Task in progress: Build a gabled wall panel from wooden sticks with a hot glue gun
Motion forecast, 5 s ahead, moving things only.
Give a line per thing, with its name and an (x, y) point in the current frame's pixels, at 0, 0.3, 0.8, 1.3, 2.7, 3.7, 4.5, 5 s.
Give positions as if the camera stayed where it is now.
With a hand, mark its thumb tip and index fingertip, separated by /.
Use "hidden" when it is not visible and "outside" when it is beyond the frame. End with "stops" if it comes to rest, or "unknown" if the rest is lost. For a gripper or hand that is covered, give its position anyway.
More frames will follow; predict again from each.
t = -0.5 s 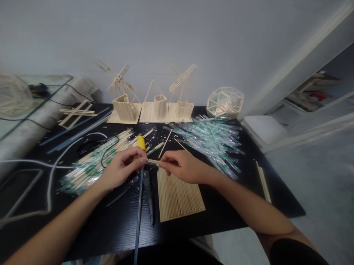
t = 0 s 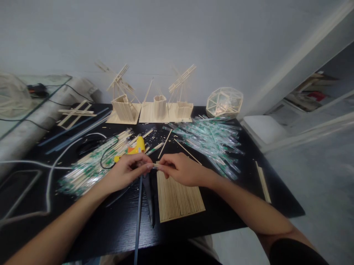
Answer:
clear and green plastic wrapper: (155, 166) (156, 167) (154, 163) (150, 142) (146, 133) (177, 132) hidden hidden
thin wooden stick: (156, 163) (156, 163) (157, 163) hidden (173, 138) (183, 129) (175, 133) (172, 143)
thin wooden stick: hidden hidden hidden hidden hidden (182, 130) (174, 134) (171, 145)
left hand: (153, 165)/(151, 170) (155, 167)/(153, 170) (149, 162)/(148, 165) (125, 141)/(123, 144) (121, 136)/(120, 141) (142, 150)/(142, 146) (131, 155)/(132, 147) (129, 157)/(131, 150)
right hand: (157, 168)/(161, 173) (158, 169)/(161, 175) (159, 165)/(163, 172) (177, 144)/(180, 152) (172, 143)/(180, 148) (185, 136)/(189, 142) (183, 138)/(182, 142) (180, 150)/(178, 152)

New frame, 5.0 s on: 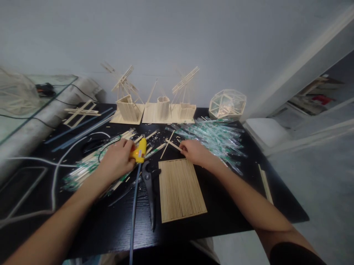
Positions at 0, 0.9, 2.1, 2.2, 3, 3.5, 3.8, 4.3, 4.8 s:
yellow hot glue gun: (139, 152) (117, 140) (110, 140) stops
black cutting shears: (148, 179) (148, 179) (143, 141) (149, 130) (162, 128) (163, 129) (162, 129) (162, 131) (161, 134)
thin wooden stick: (174, 144) (177, 140) (184, 129) (183, 128) (181, 132) (182, 137) hidden hidden hidden
thin wooden stick: (174, 146) (181, 151) stops
left hand: (132, 157)/(134, 150) (113, 144)/(117, 139) (148, 149)/(146, 141) (152, 139)/(147, 129) (161, 136)/(154, 135) (164, 138)/(157, 137) (162, 139)/(158, 139) (159, 141)/(157, 142) (156, 144)/(154, 144)
right hand: (182, 151)/(180, 153) (184, 148)/(182, 148) (183, 128)/(188, 129) (182, 131)/(183, 131) (178, 126)/(177, 130) (176, 126)/(179, 132) (176, 125)/(179, 134) (173, 126)/(175, 135) (172, 126)/(174, 137)

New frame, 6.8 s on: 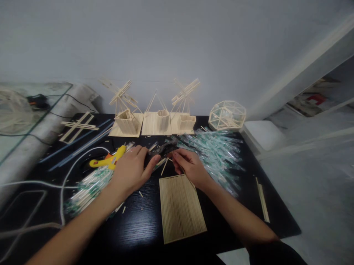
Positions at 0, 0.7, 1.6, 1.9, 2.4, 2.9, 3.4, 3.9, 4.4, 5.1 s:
black cutting shears: (157, 152) (159, 154) (152, 149) (140, 138) (93, 124) (115, 132) (136, 139) (145, 149) (150, 158) (151, 157)
thin wooden stick: hidden hidden hidden (190, 166) (190, 166) (181, 157) (178, 156) (162, 171) (164, 161) hidden
thin wooden stick: (181, 169) (181, 167) (175, 163) (162, 145) (147, 142) (141, 162) (154, 169) (161, 173) (163, 163) (164, 161)
left hand: (159, 156)/(148, 158) (162, 159)/(150, 160) (163, 159)/(159, 161) (151, 150)/(152, 153) (124, 131)/(124, 137) (139, 140)/(131, 141) (153, 148)/(149, 148) (159, 157)/(155, 156) (163, 165)/(162, 161) (164, 164)/(160, 161)
right hand: (172, 152)/(171, 160) (172, 152)/(174, 161) (174, 152)/(173, 149) (191, 137)/(193, 141) (183, 141)/(186, 150) (186, 161)/(184, 160) (177, 154)/(175, 154) (158, 174)/(158, 171) (161, 169)/(159, 168) (162, 167)/(164, 172)

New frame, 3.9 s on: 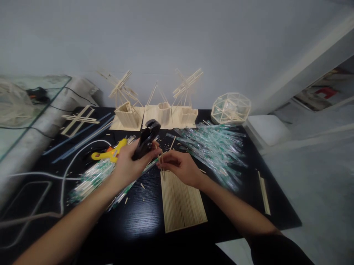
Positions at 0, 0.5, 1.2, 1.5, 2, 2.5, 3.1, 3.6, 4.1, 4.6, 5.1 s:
black cutting shears: (145, 141) (151, 150) (152, 149) (153, 149) (154, 148) (149, 149) (154, 154) (152, 155) (142, 147) (148, 153) (148, 150)
thin wooden stick: (163, 163) (165, 154) hidden hidden hidden hidden hidden hidden (182, 145) hidden hidden
thin wooden stick: (161, 165) (164, 156) (165, 154) (166, 154) (166, 153) hidden hidden hidden (167, 150) (172, 158) (170, 154)
left hand: (160, 150)/(156, 149) (164, 158)/(163, 153) (165, 156)/(161, 154) (165, 156)/(162, 154) (165, 156)/(162, 154) (142, 158)/(144, 141) (144, 162)/(146, 147) (129, 162)/(138, 156) (147, 148)/(139, 148) (152, 156)/(149, 159) (153, 152)/(145, 162)
right hand: (159, 166)/(159, 163) (162, 161)/(160, 161) (163, 160)/(165, 165) (163, 161)/(163, 164) (163, 161)/(162, 164) (163, 161)/(160, 164) (162, 161)/(163, 163) (161, 161)/(163, 164) (189, 153)/(187, 153) (168, 153)/(168, 158) (166, 154)/(168, 158)

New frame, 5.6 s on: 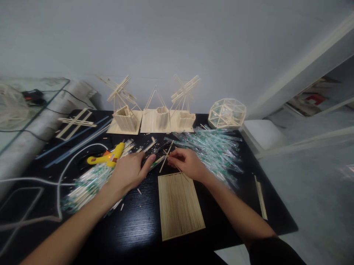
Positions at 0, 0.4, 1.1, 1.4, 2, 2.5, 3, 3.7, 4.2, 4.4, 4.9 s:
black cutting shears: (148, 155) (145, 154) (159, 160) (159, 160) (148, 164) (145, 168) (143, 173) (149, 169) stops
thin wooden stick: (167, 156) (167, 156) (167, 156) (167, 156) (167, 156) (167, 156) (167, 156) (167, 152) (156, 156) (163, 162) (164, 156)
thin wooden stick: hidden hidden (185, 160) (185, 160) (185, 160) (185, 160) (185, 157) (198, 158) (193, 158) (184, 158) (176, 159)
thin wooden stick: (174, 163) (174, 164) (200, 170) (194, 166) hidden hidden hidden (211, 180) (214, 170) (213, 168) (204, 168)
left hand: (154, 155)/(144, 166) (152, 152)/(142, 164) (161, 166)/(153, 167) (160, 163)/(151, 167) (143, 174)/(130, 167) (143, 176)/(133, 162) (150, 171)/(152, 167) (162, 162)/(160, 165) (152, 166)/(149, 170) (155, 172)/(151, 172) (159, 176)/(158, 173)
right hand: (166, 159)/(167, 161) (167, 159)/(166, 161) (193, 161)/(194, 162) (195, 169)/(195, 169) (195, 171)/(194, 172) (191, 165)/(189, 167) (192, 165)/(189, 168) (201, 164)/(200, 166) (207, 159)/(206, 157) (207, 158)/(205, 152) (199, 158)/(196, 153)

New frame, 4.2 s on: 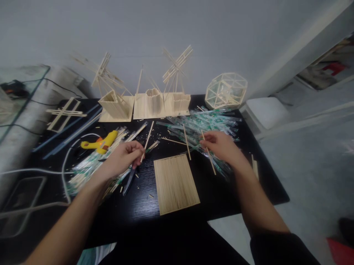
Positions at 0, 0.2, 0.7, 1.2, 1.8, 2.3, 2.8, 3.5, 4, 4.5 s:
thin wooden stick: (147, 141) (154, 147) (155, 141) (152, 147) (157, 145) (157, 146) (159, 146) (159, 147) (158, 147) (154, 148)
thin wooden stick: (187, 141) (177, 142) (168, 144) (169, 144) (170, 143) (175, 141) (179, 142) stops
thin wooden stick: (209, 152) (206, 150) (196, 150) (185, 138) (190, 136) (195, 134) (210, 121) (244, 94) (257, 90) hidden
clear and green plastic wrapper: hidden (191, 150) (186, 153) hidden hidden hidden (205, 135) (227, 123) (229, 108) hidden
left hand: (144, 152)/(142, 155) (147, 157)/(143, 158) (150, 161)/(151, 158) (154, 162)/(152, 161) (157, 162)/(157, 162) (158, 163)/(158, 162) (158, 164)/(157, 164) (158, 165)/(157, 164) (157, 165)/(157, 165) (154, 165)/(154, 164)
right hand: (201, 142)/(200, 140) (200, 140)/(199, 135) (191, 141)/(189, 136) (185, 142)/(181, 142) (178, 150)/(179, 153) (194, 138)/(199, 143) (204, 130)/(207, 136) (235, 99)/(236, 109) (224, 104)/(221, 102) (182, 139)/(183, 141)

